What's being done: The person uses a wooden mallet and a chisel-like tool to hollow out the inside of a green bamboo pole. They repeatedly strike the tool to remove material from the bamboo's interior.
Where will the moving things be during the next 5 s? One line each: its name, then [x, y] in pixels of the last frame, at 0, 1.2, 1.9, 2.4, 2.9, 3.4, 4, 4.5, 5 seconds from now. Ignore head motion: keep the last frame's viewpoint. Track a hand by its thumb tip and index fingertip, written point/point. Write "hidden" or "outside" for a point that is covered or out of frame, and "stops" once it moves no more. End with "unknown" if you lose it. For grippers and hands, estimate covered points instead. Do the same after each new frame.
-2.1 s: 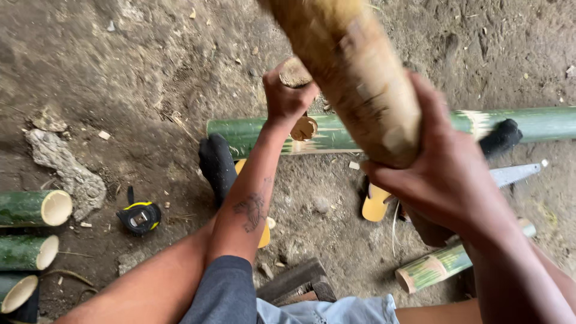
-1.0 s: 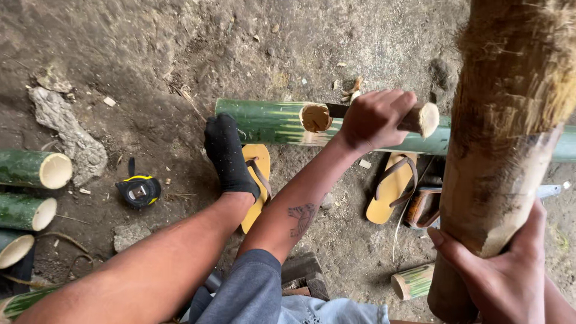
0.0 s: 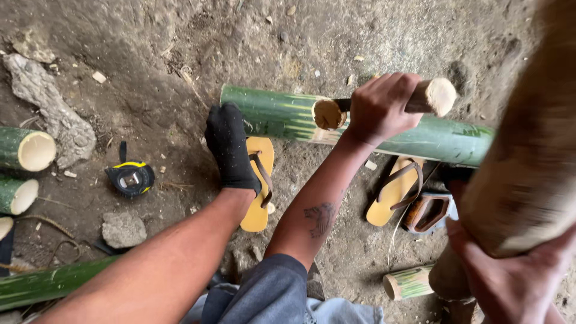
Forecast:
wooden log mallet: [531, 162] [490, 132] [416, 84] [410, 95] [557, 147] [556, 113] [471, 127] [423, 89] [468, 133]
wooden-handled chisel: [396, 101] [320, 57] [327, 64] [329, 97] [333, 79] [340, 86] [326, 97] [323, 75] [312, 95]
left hand: [428, 88]/[417, 84] [348, 53]/[343, 49] [359, 60]/[354, 63] [366, 73]/[367, 66] [356, 80]/[353, 73] [363, 94]/[358, 84] [346, 98]/[341, 90] [348, 68]/[338, 74] [336, 85]/[319, 67]
right hand: [448, 227]/[539, 192] [430, 218]/[513, 165] [411, 181]/[478, 97] [407, 193]/[458, 119] [479, 222]/outside [476, 174]/outside [439, 212]/[513, 142] [406, 179]/[448, 109] [428, 203]/[489, 143]

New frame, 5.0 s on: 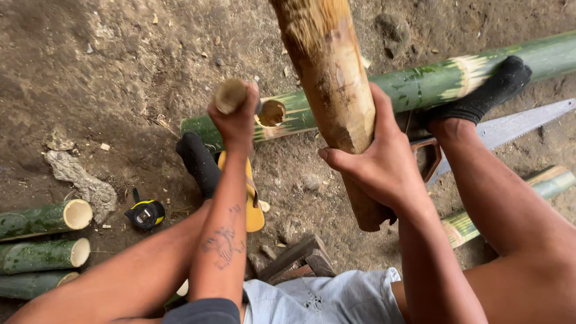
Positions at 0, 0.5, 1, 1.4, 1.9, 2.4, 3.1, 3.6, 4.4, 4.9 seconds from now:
wooden log mallet: [335, 81] [288, 73] [291, 82] [343, 101] [345, 88] [348, 74] [297, 79] [276, 88] [271, 79] outside
wooden-handled chisel: [237, 101] [256, 84] [258, 97] [252, 108] [255, 86] [262, 89] [256, 84] [254, 88] [252, 93] [262, 74]
left hand: [250, 86]/[233, 77] [263, 80]/[270, 79] [272, 83]/[275, 94] [269, 91]/[262, 86] [274, 82]/[267, 76] [277, 82]/[269, 72] [274, 77]/[274, 66] [269, 76]/[270, 73] [272, 85]/[273, 82] [284, 71]/[266, 65]
right hand: [328, 152]/[366, 81] [312, 154]/[330, 84] [311, 161]/[336, 91] [327, 170]/[369, 101] [323, 163]/[375, 91] [332, 158]/[396, 88] [305, 148]/[338, 76] [311, 170]/[328, 97] [303, 170]/[327, 93] [434, 146]/outside

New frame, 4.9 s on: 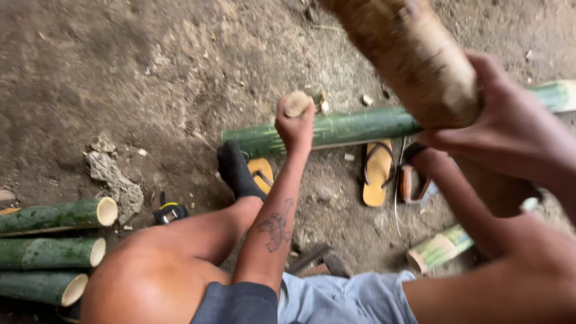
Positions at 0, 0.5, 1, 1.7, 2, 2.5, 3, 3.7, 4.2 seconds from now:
wooden log mallet: [419, 63] [354, 77] [359, 86] [366, 82] [367, 72] [375, 54] [335, 71] [367, 81] [367, 83]
wooden-handled chisel: [297, 108] [280, 88] [302, 97] [300, 95] [301, 92] [299, 93] [305, 107] [303, 73] [290, 95]
left hand: [314, 108]/[300, 103] [299, 71]/[287, 73] [316, 85]/[311, 77] [313, 85]/[308, 83] [314, 86]/[311, 83] [312, 89]/[310, 87] [321, 99]/[318, 93] [312, 61]/[305, 54] [301, 85]/[295, 81]
right hand: [427, 146]/[457, 65] [377, 130]/[387, 88] [363, 137]/[375, 100] [369, 135]/[384, 85] [379, 124]/[391, 72] [391, 111]/[404, 55] [382, 137]/[388, 83] [383, 146]/[403, 94] [376, 142]/[400, 90]

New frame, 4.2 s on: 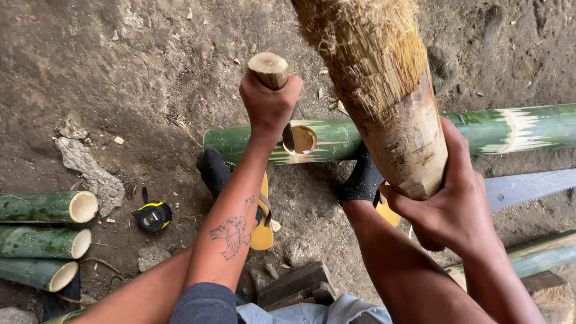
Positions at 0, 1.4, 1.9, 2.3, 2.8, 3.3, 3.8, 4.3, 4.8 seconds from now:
wooden log mallet: [389, 95] [506, 65] [362, 80] [397, 90] [365, 99] [347, 83] [343, 74] [422, 87] [381, 76]
wooden-handled chisel: [275, 92] [289, 105] [296, 106] [307, 90] [280, 107] [272, 113] [272, 119] [282, 120] [287, 116]
left hand: [292, 77]/[284, 72] [308, 100]/[304, 97] [321, 77]/[314, 76] [338, 86]/[323, 71] [296, 90]/[292, 88] [287, 95]/[285, 95] [290, 106]/[280, 105] [299, 107]/[288, 107] [308, 116]/[305, 112]
right hand: [388, 188]/[440, 113] [395, 149]/[435, 72] [390, 190]/[436, 106] [390, 184]/[447, 114] [373, 192]/[421, 117] [373, 180]/[413, 96] [369, 171]/[403, 54] [377, 169]/[453, 36] [380, 173]/[471, 45]

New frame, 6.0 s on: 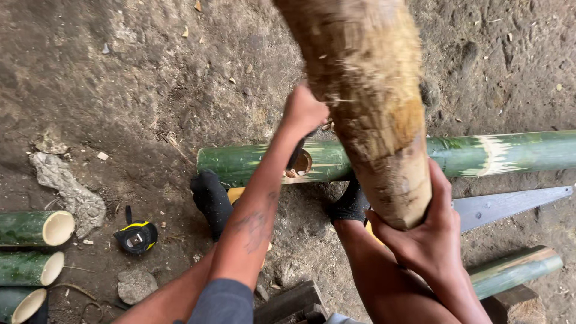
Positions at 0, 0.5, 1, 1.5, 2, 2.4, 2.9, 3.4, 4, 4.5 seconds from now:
wooden log mallet: [376, 117] [405, 122] [387, 123] [396, 114] [504, 95] [425, 94] [370, 112] [413, 124] [359, 112] [352, 96]
wooden-handled chisel: [301, 131] [290, 116] [287, 105] [292, 114] [297, 117] [299, 115] [284, 104] [299, 99] [301, 112] [303, 112]
left hand: [336, 101]/[332, 95] [309, 94]/[306, 83] [300, 78]/[302, 84] [306, 99]/[307, 98] [310, 104]/[306, 97] [313, 106]/[306, 96] [301, 98]/[299, 95] [314, 92]/[314, 93] [324, 96]/[321, 106] [328, 107]/[327, 105]
right hand: [374, 214]/[429, 155] [380, 210]/[438, 157] [376, 212]/[429, 157] [384, 201]/[433, 136] [409, 170]/[466, 34] [414, 192]/[456, 85] [402, 231]/[449, 139] [414, 234]/[479, 154] [384, 207]/[413, 122] [392, 196]/[419, 110]

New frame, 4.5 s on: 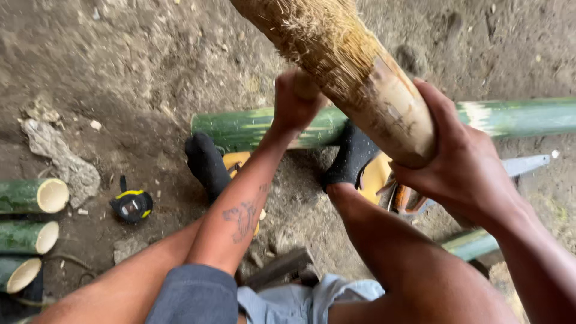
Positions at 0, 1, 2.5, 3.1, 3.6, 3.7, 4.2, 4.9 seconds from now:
wooden log mallet: [356, 72] [413, 98] [353, 96] [421, 102] [419, 110] [421, 110] [430, 108] [325, 116]
wooden-handled chisel: [304, 93] [313, 90] [314, 112] [289, 89] [320, 102] [316, 102] [324, 110] [306, 141]
left hand: [329, 87]/[328, 85] [328, 86]/[326, 70] [332, 116]/[331, 111] [310, 83]/[308, 89] [344, 104]/[339, 105] [343, 106]/[339, 108] [342, 120]/[344, 110] [326, 139]/[320, 132]
right hand: [396, 173]/[424, 85] [408, 197]/[460, 120] [397, 191]/[416, 119] [408, 203]/[457, 128] [408, 201]/[459, 126] [411, 199]/[462, 123] [423, 195]/[470, 111] [380, 203]/[395, 129]

